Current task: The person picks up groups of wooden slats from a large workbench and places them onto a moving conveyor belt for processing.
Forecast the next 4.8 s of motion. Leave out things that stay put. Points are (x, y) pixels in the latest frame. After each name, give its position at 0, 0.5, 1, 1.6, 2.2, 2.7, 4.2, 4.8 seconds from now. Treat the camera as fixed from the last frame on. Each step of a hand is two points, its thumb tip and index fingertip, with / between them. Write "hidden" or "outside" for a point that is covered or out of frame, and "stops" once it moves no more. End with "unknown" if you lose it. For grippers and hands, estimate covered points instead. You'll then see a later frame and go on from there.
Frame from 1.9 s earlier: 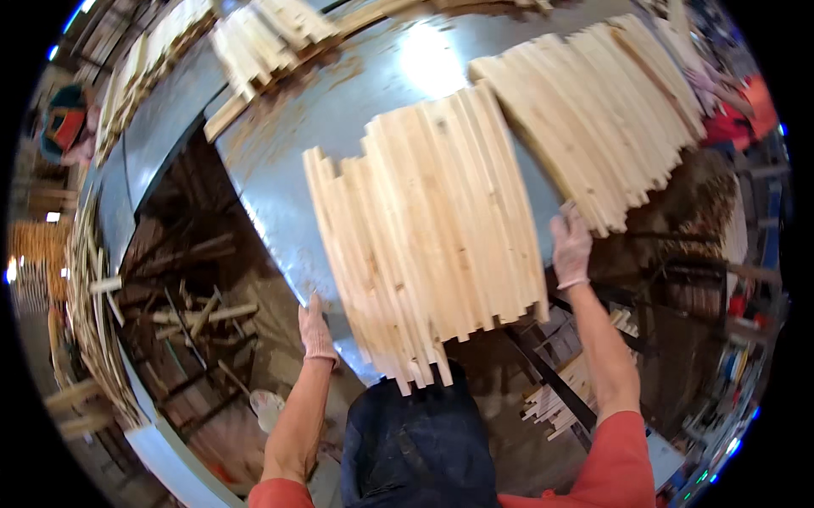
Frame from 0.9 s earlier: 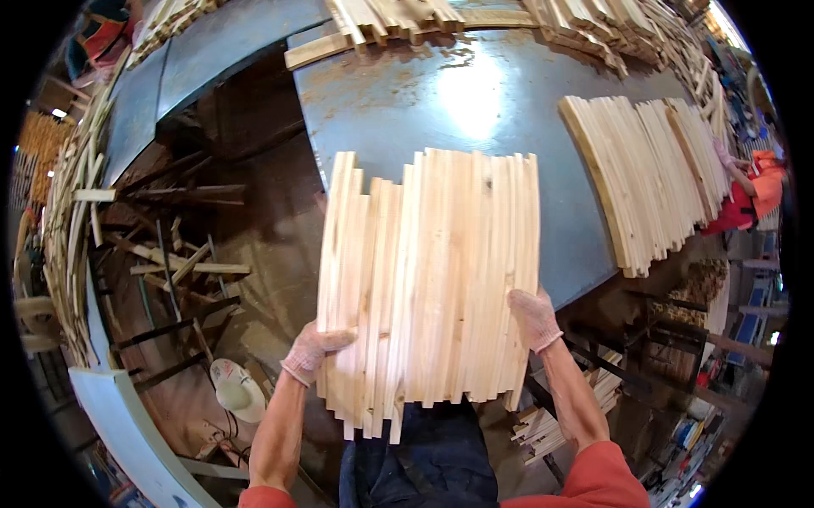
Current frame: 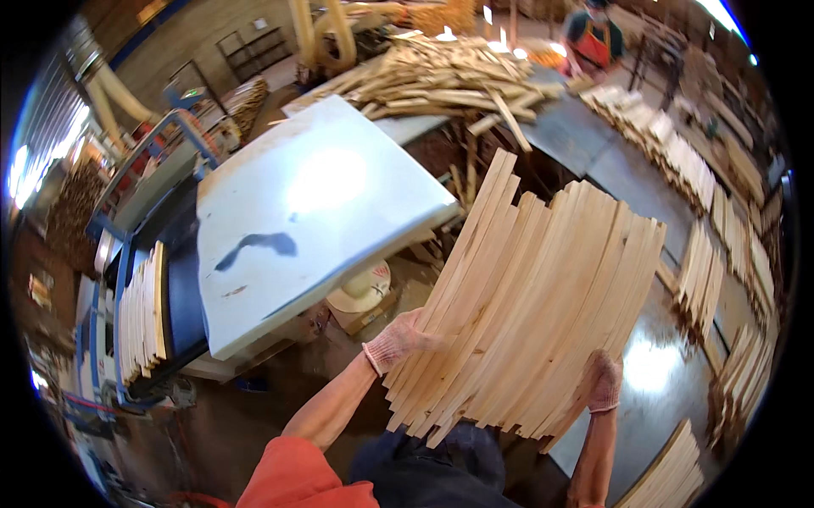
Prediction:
wide bundle of pale wooden slats: (521, 307) (335, 281) (295, 266) (240, 268) (223, 277) (222, 280) (188, 214) (188, 214)
left hand: (446, 341)/(450, 314) (263, 315)/(276, 310) (234, 282)/(230, 283) (197, 281)/(182, 283) (181, 292)/(167, 291) (183, 297)/(172, 290) (131, 364)/(118, 366) (114, 371)/(100, 371)
right hand: (602, 354)/(603, 337) (392, 265)/(398, 251) (320, 232)/(331, 224) (243, 227)/(249, 221) (216, 238)/(238, 227) (205, 248)/(219, 227) (220, 239)/(224, 216) (228, 262)/(230, 239)

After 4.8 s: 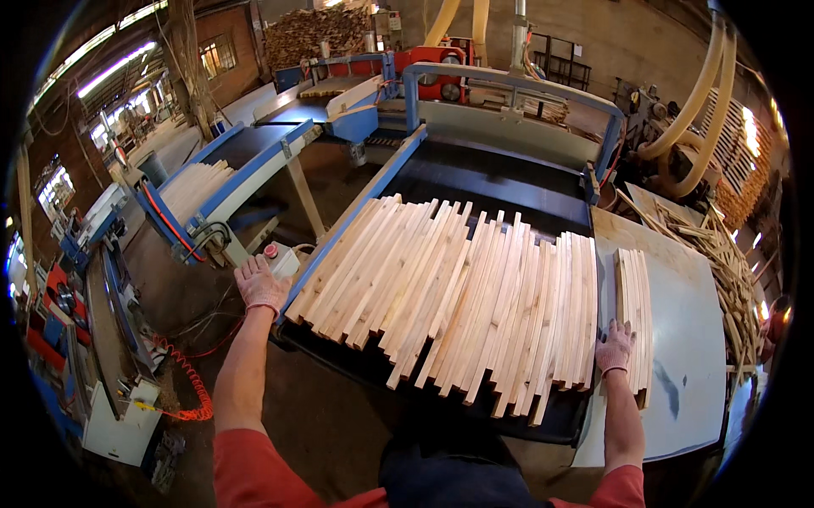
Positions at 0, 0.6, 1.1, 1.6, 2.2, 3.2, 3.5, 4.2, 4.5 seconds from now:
left hand: (285, 280)/(256, 255) (364, 439)/(361, 440) (405, 442)/(406, 446) (456, 441)/(452, 442) (537, 463)/(529, 461) (651, 468)/(641, 468) (656, 456)/(651, 453) (714, 456)/(712, 458) unknown
right hand: (598, 340)/(615, 321) (588, 340)/(608, 322) (498, 480)/(504, 473) outside outside outside outside unknown

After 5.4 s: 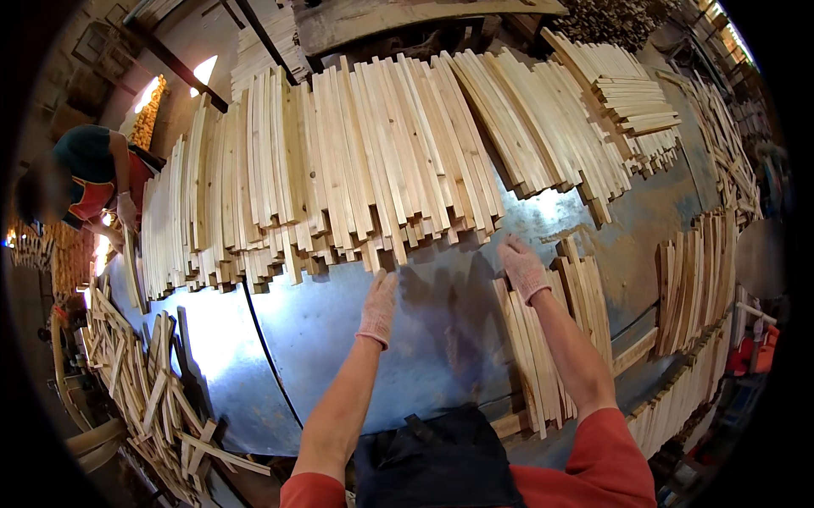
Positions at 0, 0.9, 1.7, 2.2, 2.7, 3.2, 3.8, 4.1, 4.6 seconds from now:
stacked bundle of pale wooden slats: (401, 152) (401, 152) (431, 161) (435, 165) (433, 167) (436, 168) (427, 155) (432, 156) (436, 168)
left hand: (389, 286)/(392, 270) (380, 252)/(379, 252) (403, 230)/(384, 232) (401, 233)/(383, 226) (411, 240)/(389, 242) (390, 203)/(386, 209) (392, 179)/(372, 185) (400, 197)/(382, 200) (396, 200)/(385, 216)
right hand: (502, 247)/(500, 243) (492, 205)/(495, 206) (508, 194)/(509, 195) (502, 193)/(511, 194) (503, 192)/(512, 193) (505, 191)/(511, 191) (481, 162)/(496, 157) (489, 179)/(494, 178) (494, 194)/(503, 181)

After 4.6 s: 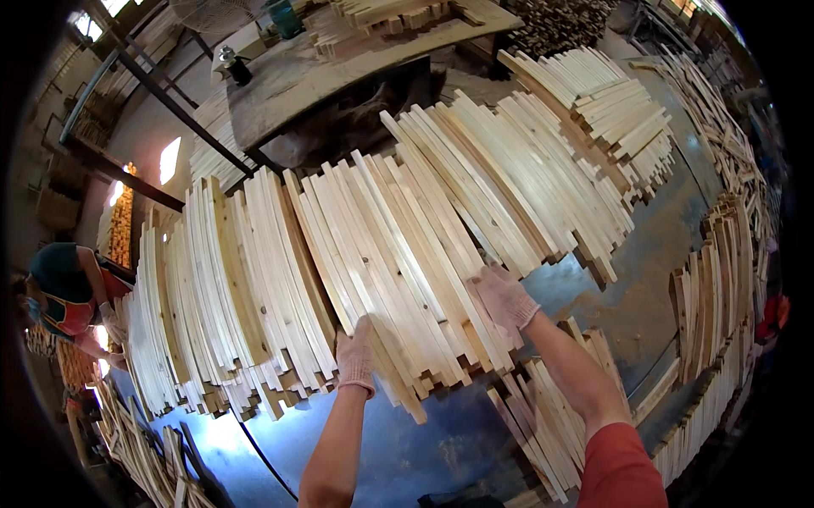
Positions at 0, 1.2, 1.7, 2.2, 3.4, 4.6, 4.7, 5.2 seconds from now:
stacked bundle of pale wooden slats: (397, 273) (415, 283) (413, 292) (391, 354) hidden hidden hidden hidden
left hand: (359, 318)/(355, 327) (364, 337)/(365, 330) (373, 349)/(361, 324) (363, 445)/(341, 398) unknown
right hand: (472, 287)/(481, 264) (486, 294)/(468, 273) (473, 293)/(470, 292) (491, 376)/(482, 363) unknown

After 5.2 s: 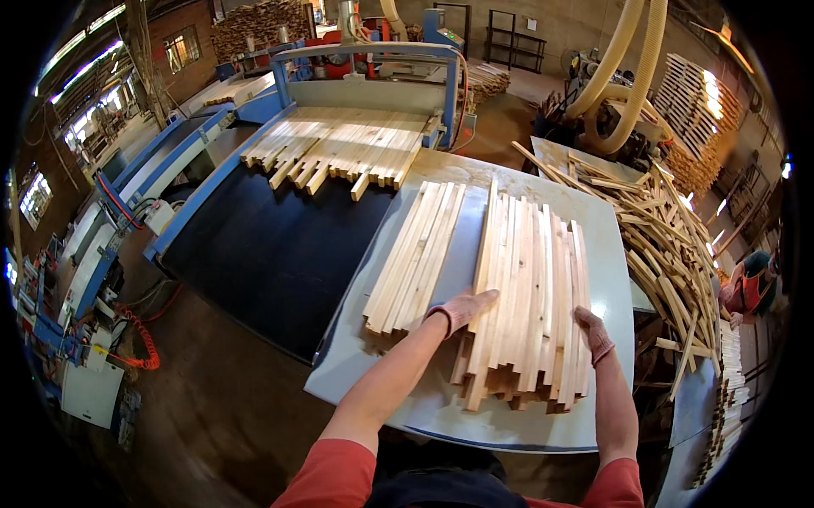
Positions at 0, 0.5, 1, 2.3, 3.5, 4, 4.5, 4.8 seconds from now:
small bundle of pale wooden slats: (415, 255) (415, 255) (433, 260) (421, 241) (417, 253) stops
stacked bundle of pale wooden slats: (528, 295) (529, 301) (518, 290) (499, 293) (488, 290) (489, 290) (489, 294) (497, 293)
left hand: (500, 294)/(482, 301) (483, 294)/(454, 282) (425, 269)/(405, 252) (417, 276)/(390, 254) (424, 272)/(397, 254) stops
right hand: (581, 313)/(574, 312) (573, 311)/(574, 329) (557, 299)/(557, 311) (542, 307)/(547, 292) (548, 299)/(553, 287) (549, 298)/(555, 287) (546, 306)/(550, 292) (546, 306)/(552, 291)

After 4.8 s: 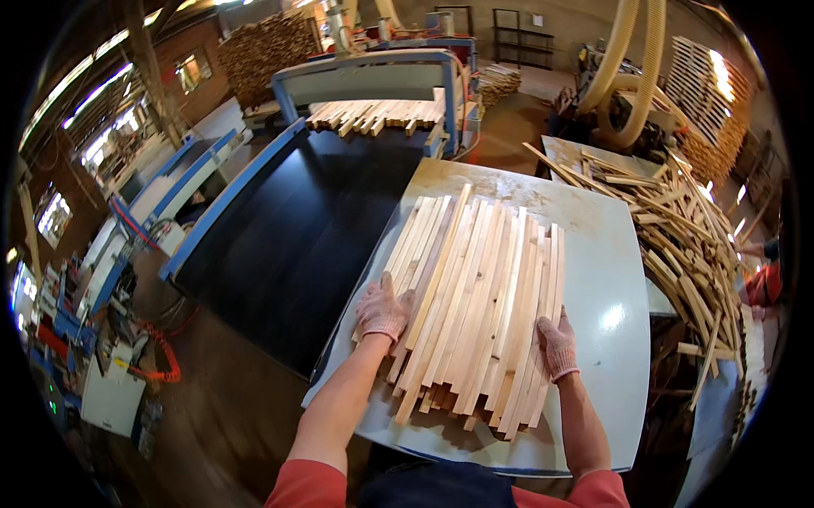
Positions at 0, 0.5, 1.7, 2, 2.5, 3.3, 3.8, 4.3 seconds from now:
small bundle of pale wooden slats: (407, 260) (407, 260) (407, 260) (407, 260) (407, 260) (407, 260) (407, 260) (392, 271)
stacked bundle of pale wooden slats: (481, 311) (489, 307) (360, 278) (270, 284) (238, 270) (203, 241) (216, 239) (216, 239)
left hand: (411, 294)/(383, 277) (430, 295)/(415, 274) (337, 290)/(340, 263) (271, 292)/(279, 279) (245, 275)/(239, 267) (201, 340)/(206, 337) (273, 321)/(283, 317) (370, 343)/(370, 306)
right hand: (542, 318)/(551, 301) (532, 317)/(543, 324) (438, 306)/(455, 296) (338, 302)/(352, 302) (288, 291)/(303, 292) (230, 263)/(242, 263) (411, 265)/(436, 257) (550, 317)/(559, 336)

